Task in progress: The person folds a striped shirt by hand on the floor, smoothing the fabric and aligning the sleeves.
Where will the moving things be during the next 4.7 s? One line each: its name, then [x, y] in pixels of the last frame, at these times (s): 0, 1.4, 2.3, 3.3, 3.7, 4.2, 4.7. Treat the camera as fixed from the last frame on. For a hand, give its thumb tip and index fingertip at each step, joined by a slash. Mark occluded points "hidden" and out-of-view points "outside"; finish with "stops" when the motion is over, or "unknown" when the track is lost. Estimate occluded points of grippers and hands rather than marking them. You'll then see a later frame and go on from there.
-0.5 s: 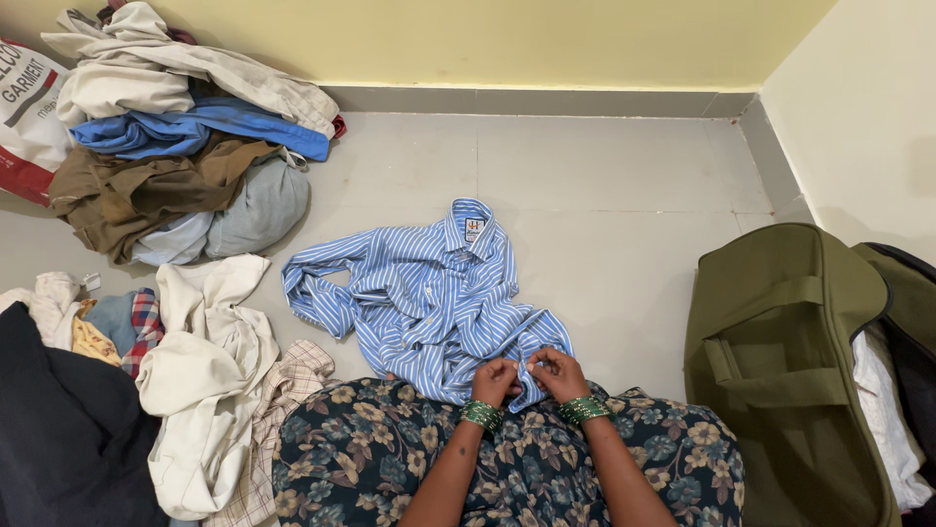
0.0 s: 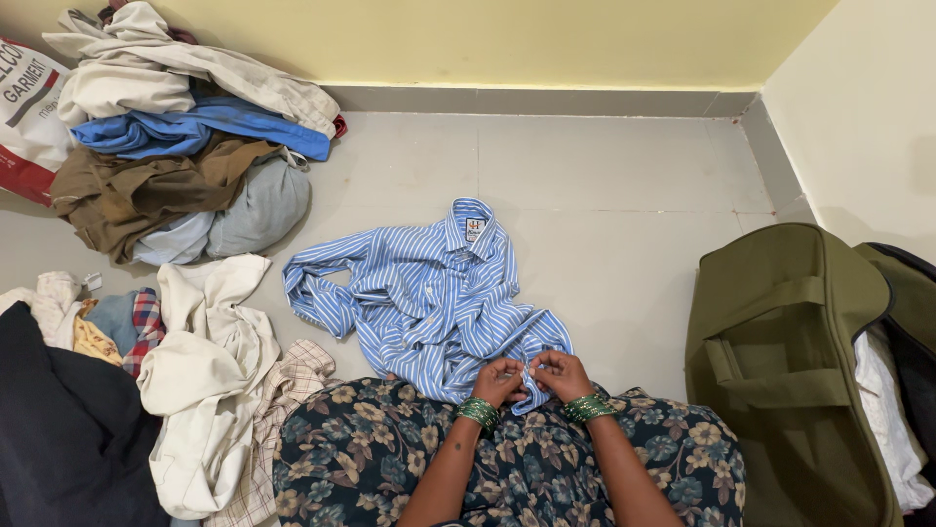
blue and white striped shirt: [436, 305] [435, 305] [437, 305] [438, 299] [472, 312] [487, 338] [493, 345]
left hand: [524, 372]/[525, 367] [522, 377]/[529, 378] [520, 367]/[520, 362] [449, 343]/[420, 311] [499, 386]/[486, 352] [527, 419]/[503, 415] [485, 336]/[473, 310]
right hand: [531, 371]/[533, 368] [526, 383]/[525, 373] [527, 372]/[527, 362] [592, 340]/[599, 337] [610, 342]/[638, 318] [524, 386]/[527, 372] [531, 357]/[535, 358]

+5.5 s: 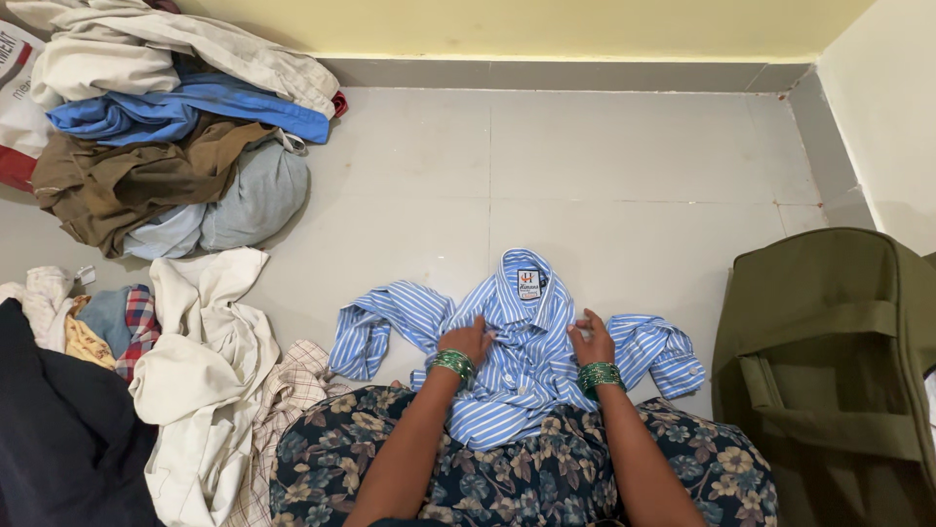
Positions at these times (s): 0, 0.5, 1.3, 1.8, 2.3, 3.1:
blue and white striped shirt: [512, 356] [511, 360] [528, 339] [651, 333] [674, 376] [679, 392]
left hand: [489, 336]/[476, 319] [463, 325]/[450, 319] [428, 277]/[407, 272] [291, 162]/[220, 140] [317, 309]/[345, 289] [428, 371]/[413, 343]
right hand: [567, 326]/[584, 308] [557, 340]/[555, 326] [688, 278]/[690, 253] outside outside outside

